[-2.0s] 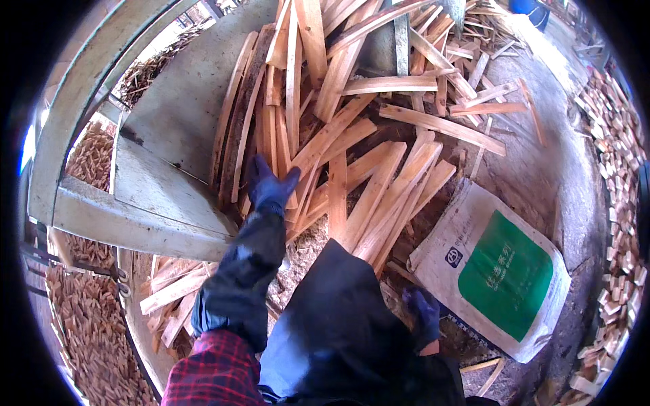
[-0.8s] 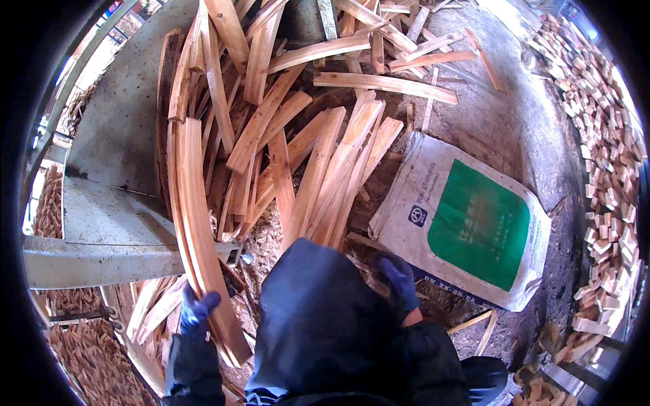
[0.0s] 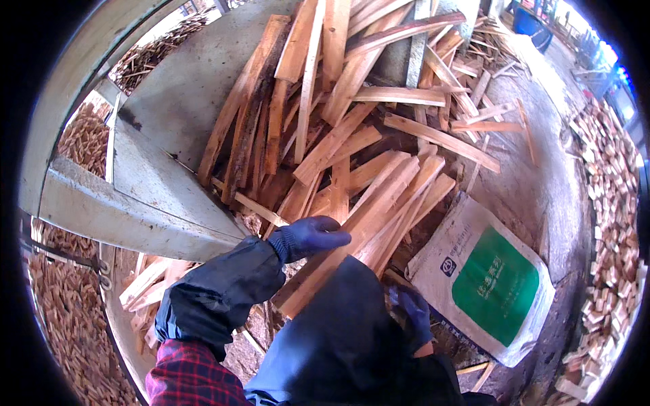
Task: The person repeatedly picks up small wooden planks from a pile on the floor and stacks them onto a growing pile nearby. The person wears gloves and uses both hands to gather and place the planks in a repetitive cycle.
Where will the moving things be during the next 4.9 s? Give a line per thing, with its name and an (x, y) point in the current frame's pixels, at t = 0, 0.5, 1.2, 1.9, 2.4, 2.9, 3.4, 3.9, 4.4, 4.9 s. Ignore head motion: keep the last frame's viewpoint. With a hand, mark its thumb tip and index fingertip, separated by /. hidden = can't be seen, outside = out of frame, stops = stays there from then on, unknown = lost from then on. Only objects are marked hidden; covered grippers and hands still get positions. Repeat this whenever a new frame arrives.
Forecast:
small bunch of pale planks: (345, 235) (358, 212) stops
pair of thin brown wood strips: (239, 96) (239, 96) (240, 98) (247, 87) (321, 190) (524, 283) (495, 262) (496, 261) (499, 269) (499, 269)
dark reddish bark slat: hidden hidden hidden hidden hidden hidden (259, 160) (286, 151) (447, 304) (473, 306)
thin pale wooden stick: (254, 207) (254, 207) (254, 207) (254, 207) (254, 207) (254, 207) (254, 207) (254, 207) (254, 207) (256, 238)
left hand: (344, 239)/(340, 233) (305, 141)/(260, 118) (267, 134)/(241, 102) (248, 145)/(228, 121) (321, 189)/(346, 181) (488, 323)/(496, 305) (291, 167)/(258, 141) (304, 174)/(307, 179) (397, 274)/(376, 262) (284, 245)/(294, 248)
right hand: (405, 294)/(401, 286) (403, 299)/(400, 294) (409, 296)/(406, 290) (417, 299)/(413, 292) (426, 303)/(430, 278) (491, 298)/(489, 289) (465, 300)/(483, 292) (465, 300)/(483, 294) (464, 288)/(442, 270) (479, 289)/(467, 273)

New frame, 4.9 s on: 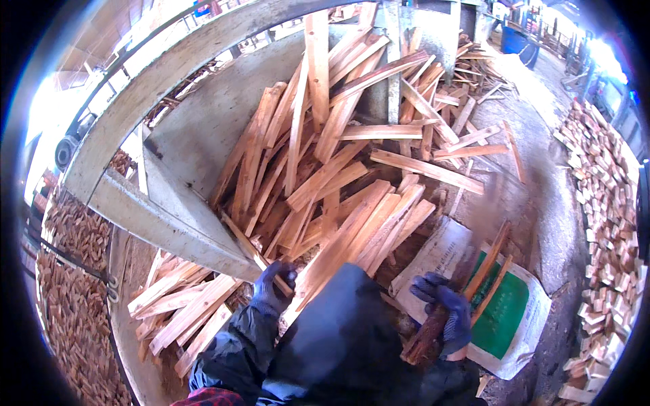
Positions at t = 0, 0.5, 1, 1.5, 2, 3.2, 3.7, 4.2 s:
dark reddish bark slat: (442, 310) (437, 219) hidden hidden hidden hidden hidden hidden
thin pale wooden stick: (256, 254) (455, 242) (482, 299) stops
wide light wooden plank: hidden hidden (284, 137) (281, 119) (369, 216) (363, 221) stops
flat orange-tan plank: (325, 176) (325, 176) (325, 176) (325, 176) (325, 176) (325, 176) (331, 172) (325, 212)
left hand: (278, 260)/(287, 264) (395, 342)/(396, 339) (406, 256)/(400, 229) (285, 162)/(266, 146) (356, 260)/(351, 235) (308, 283)/(305, 267) (313, 210)/(302, 186) (310, 275)/(298, 243)
right hand: (444, 293)/(435, 280) (417, 306)/(410, 287) (459, 323)/(470, 315) (454, 324)/(468, 318) (457, 318)/(468, 317) stops

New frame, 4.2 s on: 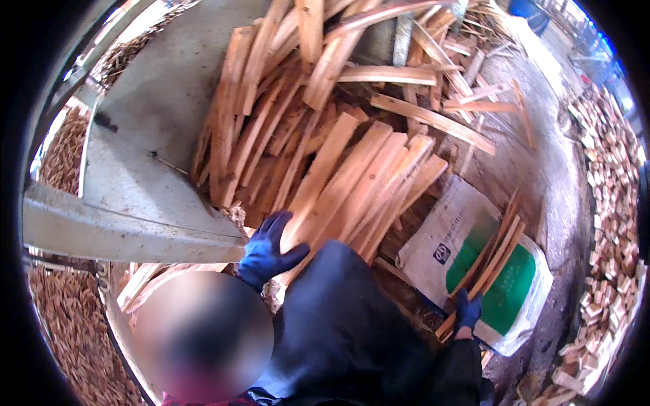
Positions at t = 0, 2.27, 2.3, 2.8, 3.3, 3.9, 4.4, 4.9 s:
reddish knotty plank: (326, 173) (326, 173) (326, 173) (326, 173) (326, 173) (329, 192) (327, 189) (355, 182)
large bundle of wooden planks: (371, 198) (363, 201) (362, 200) (369, 208) (402, 216) (402, 218) (404, 216) (402, 222)
left hand: (305, 251)/(288, 213) (303, 215)/(296, 213) (304, 217)/(296, 216) (341, 221)/(332, 213) (400, 269)/(378, 223) (343, 227)/(303, 197) (344, 230)/(307, 202) (336, 260)/(319, 225)
right hand: (463, 290)/(475, 286) (385, 242)/(388, 233) (388, 242)/(390, 234) (390, 237)/(396, 228) (408, 248)/(425, 237) (397, 245)/(419, 236) (391, 243)/(422, 235) (405, 243)/(429, 236)

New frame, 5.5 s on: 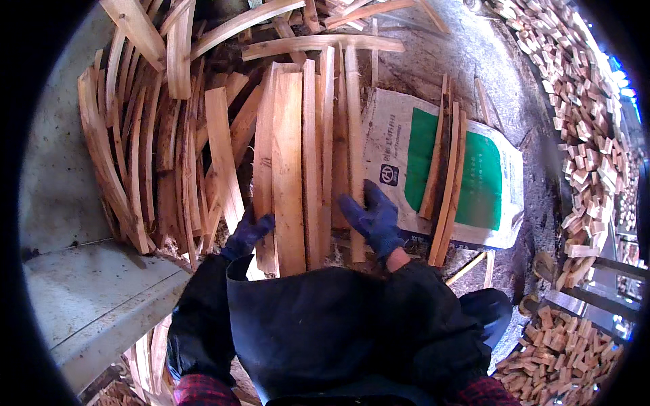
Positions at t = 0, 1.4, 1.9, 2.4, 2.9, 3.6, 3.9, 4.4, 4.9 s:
large bundle of wooden planks: (307, 167) (323, 194) (355, 257) outside outside hidden hidden hidden hidden
left hand: (269, 213)/(264, 200) (288, 215)/(315, 209) (304, 246)/(334, 229) outside/(330, 399) outside/(374, 398) unknown
right hand: (348, 197)/(361, 184) (363, 202)/(350, 195) (411, 239)/(388, 205) outside/(416, 403) outside/(454, 390) unknown

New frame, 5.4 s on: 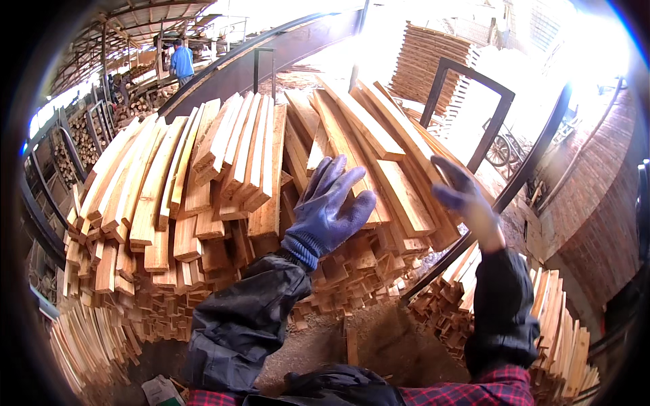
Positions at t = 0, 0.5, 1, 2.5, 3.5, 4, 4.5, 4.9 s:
large bundle of wooden planks: (376, 162) (389, 164) (395, 154) (367, 161) (335, 159) hidden hidden hidden
left hand: (371, 203)/(357, 172) (338, 157)/(324, 146) (398, 197)/(383, 169) (420, 234)/(402, 196) (365, 301)/(356, 272) outside outside outside
right hand: (439, 188)/(437, 160) (435, 229)/(442, 191) (450, 203)/(456, 188) (429, 162)/(416, 153) (408, 257)/(412, 226) (287, 400)/(284, 389) outside outside

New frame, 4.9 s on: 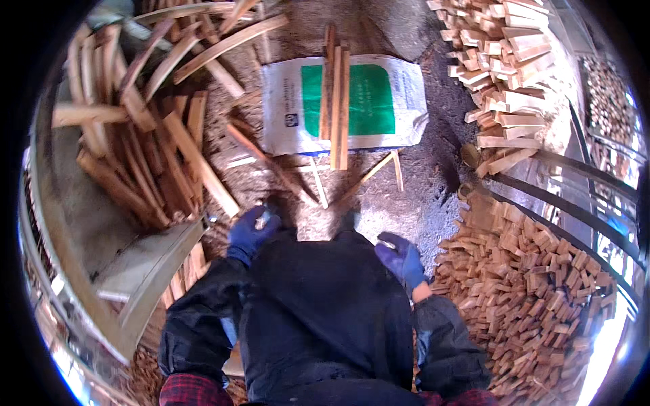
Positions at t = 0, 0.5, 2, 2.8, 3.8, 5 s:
dark reddish bark slat: (270, 164) (255, 159) (304, 106) stops
flat orange-tan plank: (201, 164) (201, 164) (188, 149) (257, 106) stops
thin wood splinter: (366, 178) (378, 169) (305, 106) stops
narrow bark-edged strip: hidden hidden (174, 165) (164, 142) (239, 118) (313, 111)
tan wooden slat: hidden hidden (193, 147) (193, 147) (248, 115) (252, 96)
dark bark-covered plank: hidden hidden hidden hidden (194, 111) (209, 105)
left hand: (275, 221)/(263, 212) (264, 175)/(264, 183) (215, 166)/(192, 174) (189, 175)/(168, 177) (244, 158)/(239, 153) (239, 106)/(237, 103)
right hand: (380, 249)/(380, 237) (387, 168)/(403, 169) (341, 129)/(342, 118) (312, 144)/(314, 138) (305, 146)/(307, 138) (318, 116)/(318, 106)

